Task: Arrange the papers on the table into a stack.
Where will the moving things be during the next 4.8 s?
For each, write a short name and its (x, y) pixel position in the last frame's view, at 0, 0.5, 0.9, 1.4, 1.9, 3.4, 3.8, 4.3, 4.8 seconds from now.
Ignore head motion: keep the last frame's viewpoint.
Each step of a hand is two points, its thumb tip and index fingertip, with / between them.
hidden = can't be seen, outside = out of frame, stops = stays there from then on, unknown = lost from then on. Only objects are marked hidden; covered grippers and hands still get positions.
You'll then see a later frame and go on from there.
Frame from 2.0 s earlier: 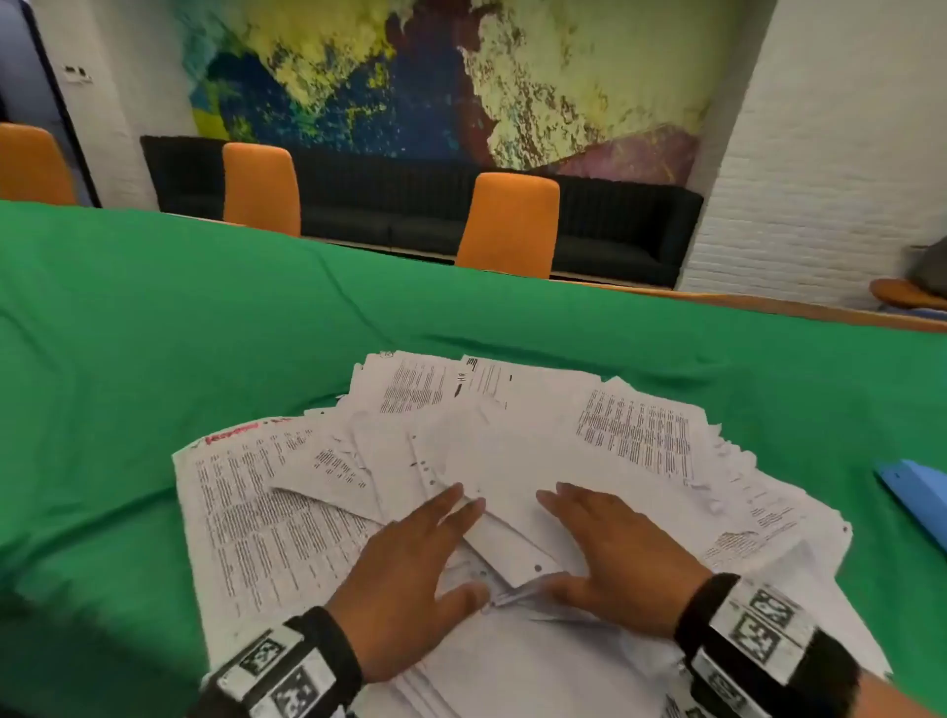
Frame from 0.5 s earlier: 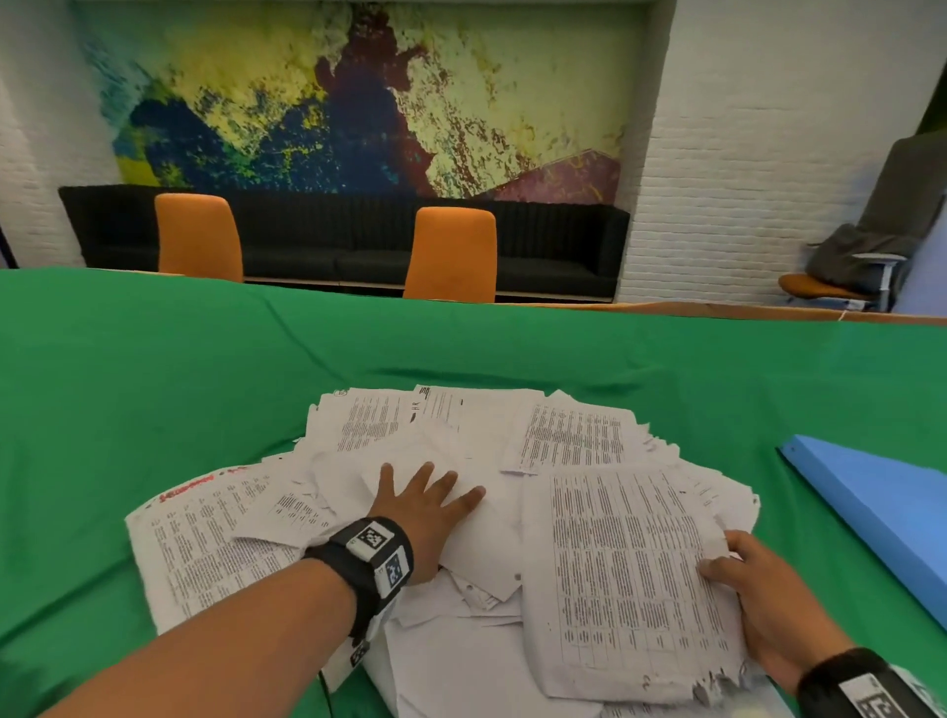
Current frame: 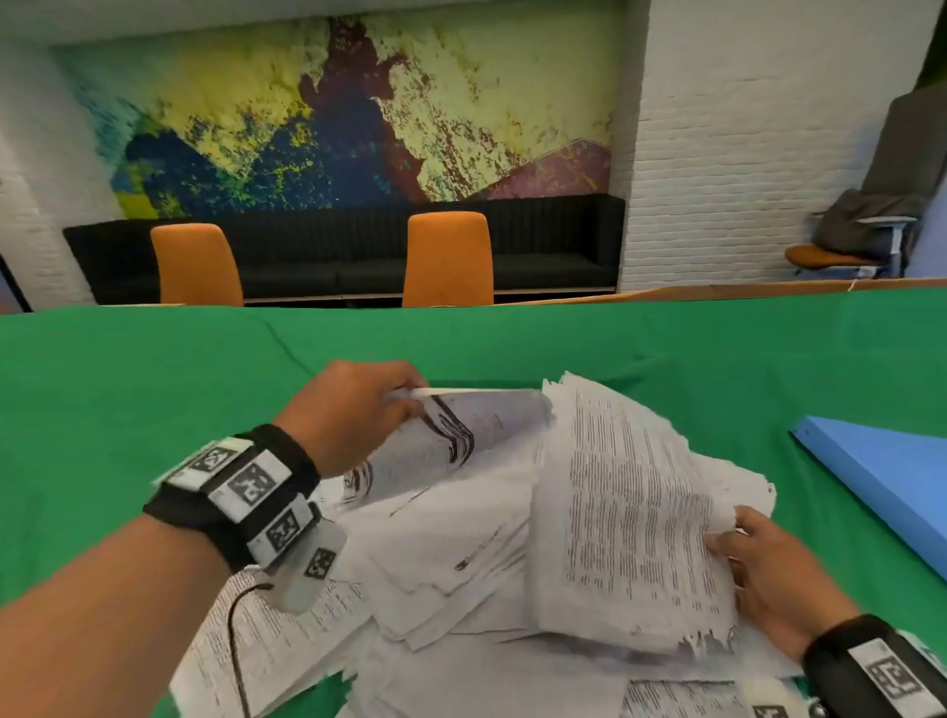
gathered stack of printed papers: (633, 526) (645, 561) (588, 628) (575, 604) (555, 605) (593, 599) (593, 586) (677, 588) (644, 594)
scribbled form marked H.R.: (444, 444) (479, 576) (567, 653) (551, 585) (537, 586) (577, 593) (585, 585) (673, 599) hidden
scribbled form marked D: hidden hidden (404, 496) (404, 496) (404, 496) (404, 496) (404, 496) (428, 530) (382, 521)
left hand: (422, 397)/(423, 395) (395, 456)/(402, 455) (460, 552)/(461, 520) (497, 524)/(474, 492) (414, 510)/(423, 492) (473, 526)/(425, 491) (506, 547)/(502, 555) (452, 601)/(459, 579) (300, 444)/(327, 439)
right hand: (712, 541)/(695, 525) (689, 587)/(657, 549) (654, 532)/(622, 545) (621, 597)/(602, 572) (620, 588)/(602, 566) (664, 596)/(639, 539) (656, 576)/(642, 550) (747, 578)/(745, 561) unknown

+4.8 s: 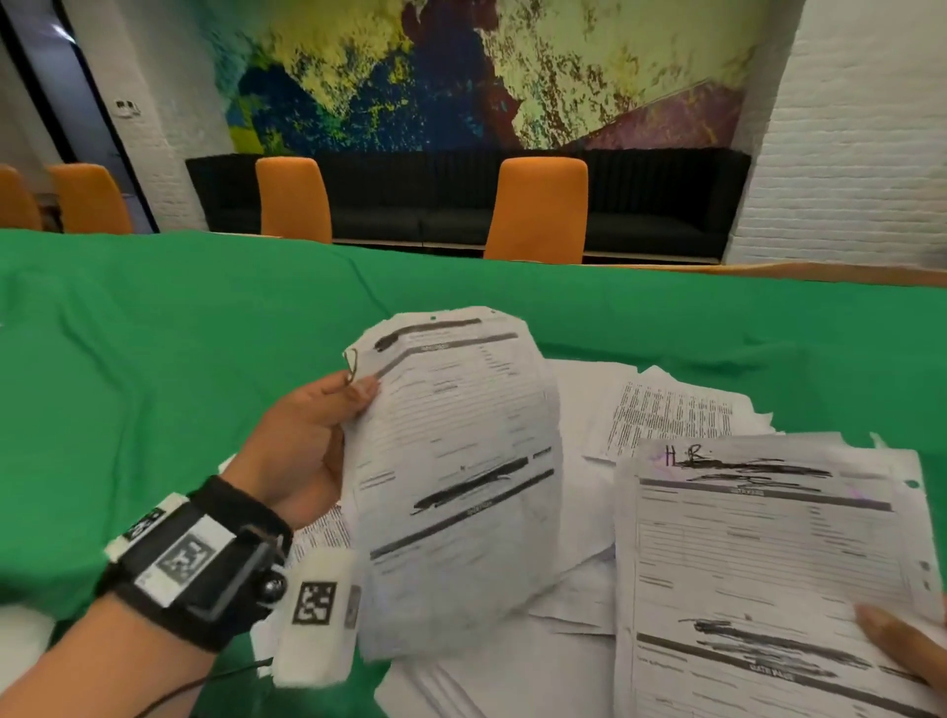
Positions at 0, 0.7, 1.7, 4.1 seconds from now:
gathered stack of printed papers: (741, 618) (677, 617) (772, 645) (766, 572)
scribbled form marked D: (451, 481) (661, 616) (778, 647) (764, 567)
left hand: (376, 388)/(403, 386) (552, 501)/(567, 455) (500, 612)/(504, 541) (541, 632)/(551, 533)

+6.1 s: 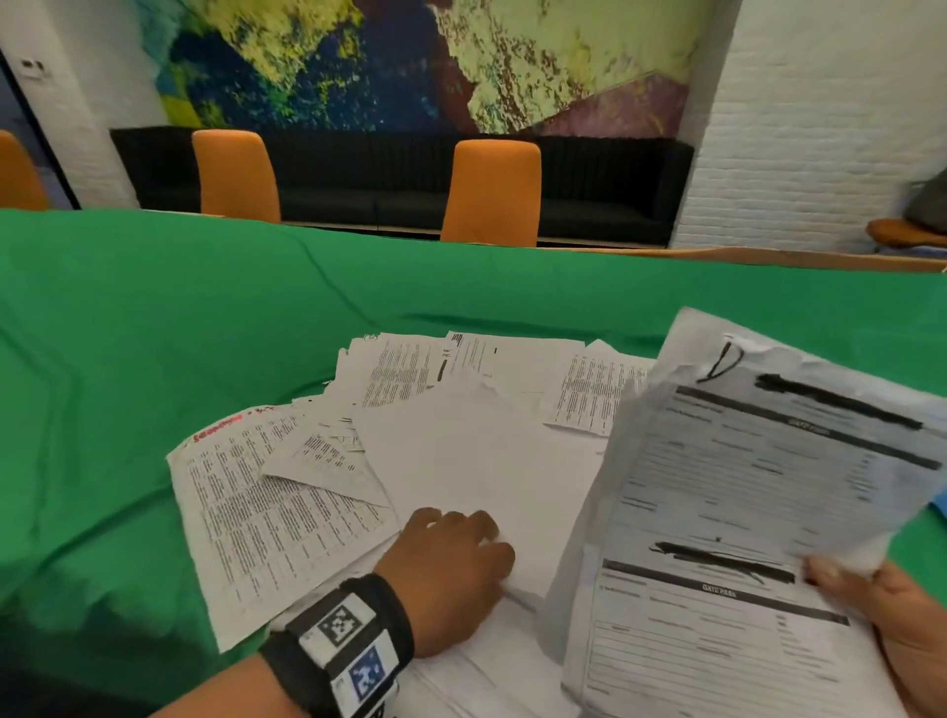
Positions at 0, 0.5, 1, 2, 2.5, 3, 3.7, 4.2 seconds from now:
gathered stack of printed papers: (747, 533) hidden hidden (698, 489) (679, 517) (712, 561) (662, 538) (653, 558)
scribbled form marked D: (747, 540) hidden hidden (713, 489) (686, 509) (712, 554) (663, 531) hidden
sheet with printed table: hidden hidden hidden hidden (443, 466) (455, 479) (385, 477) (635, 556)

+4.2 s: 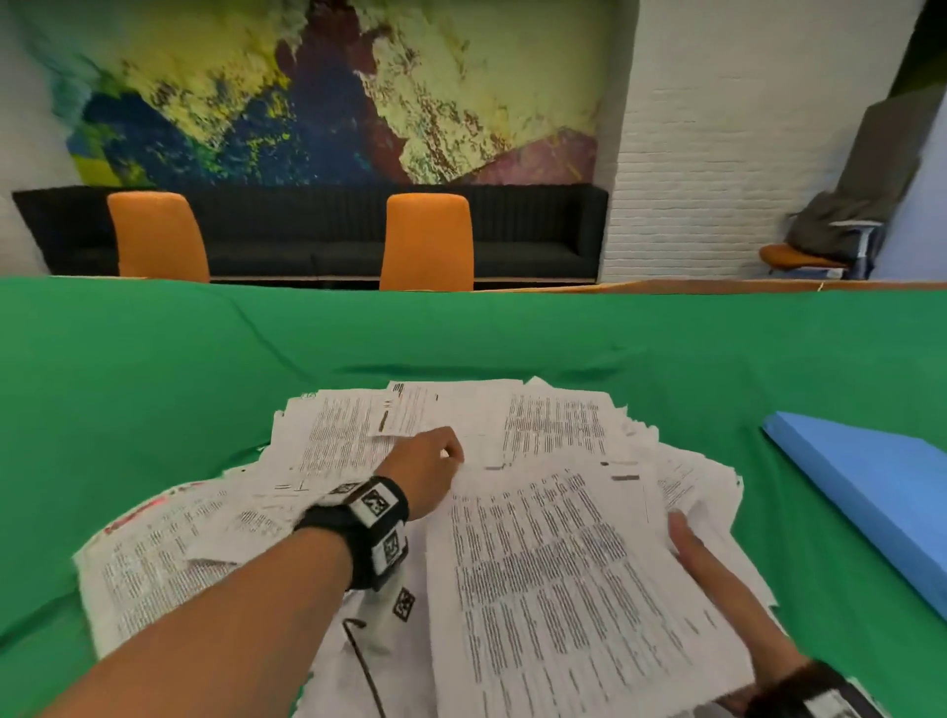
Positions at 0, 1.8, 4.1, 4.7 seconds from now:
gathered stack of printed papers: (592, 592) hidden (564, 599) (592, 611)
printed sheets marked 8, H.R. and TF: hidden hidden (548, 599) (584, 611)

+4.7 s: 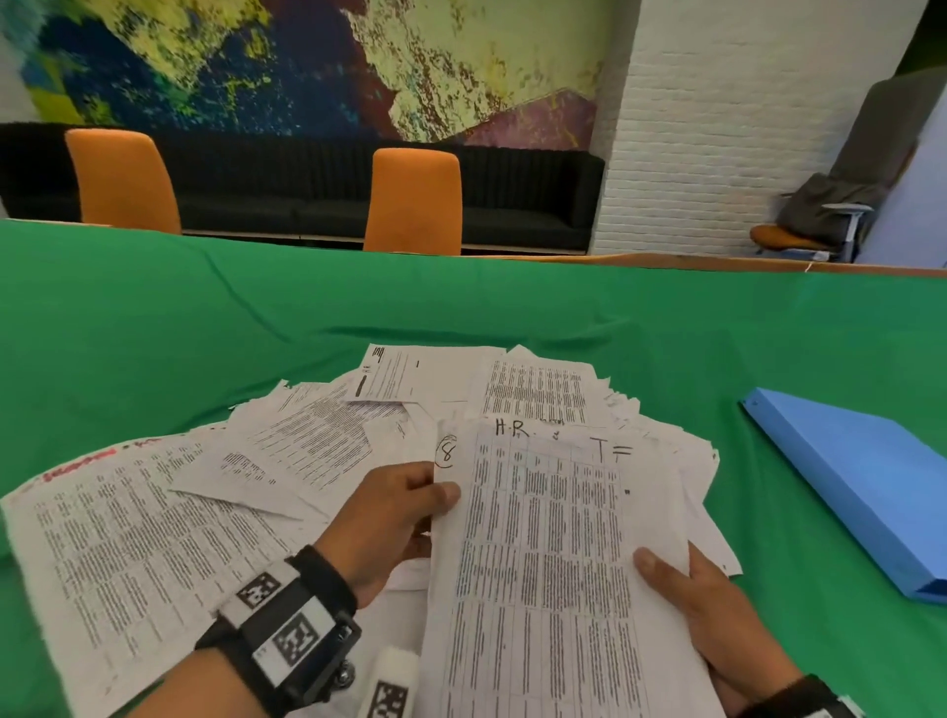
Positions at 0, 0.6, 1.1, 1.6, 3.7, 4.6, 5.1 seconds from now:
gathered stack of printed papers: (562, 577) (553, 554) (584, 555) (604, 468) hidden (520, 581) (544, 592)
printed sheets marked 8, H.R. and TF: (555, 577) (583, 568) (592, 554) (612, 482) hidden (672, 529) hidden
small bunch of printed table sheets: (318, 444) (318, 444) (318, 444) (318, 444) hidden (485, 557) (540, 583)
left hand: (454, 481)/(467, 490) (437, 433)/(452, 425) (533, 505)/(514, 440) (513, 435)/(499, 411) unknown
right hand: (638, 558)/(620, 536) (647, 573)/(630, 535) (635, 571)/(631, 539) (677, 452)/(657, 415) unknown

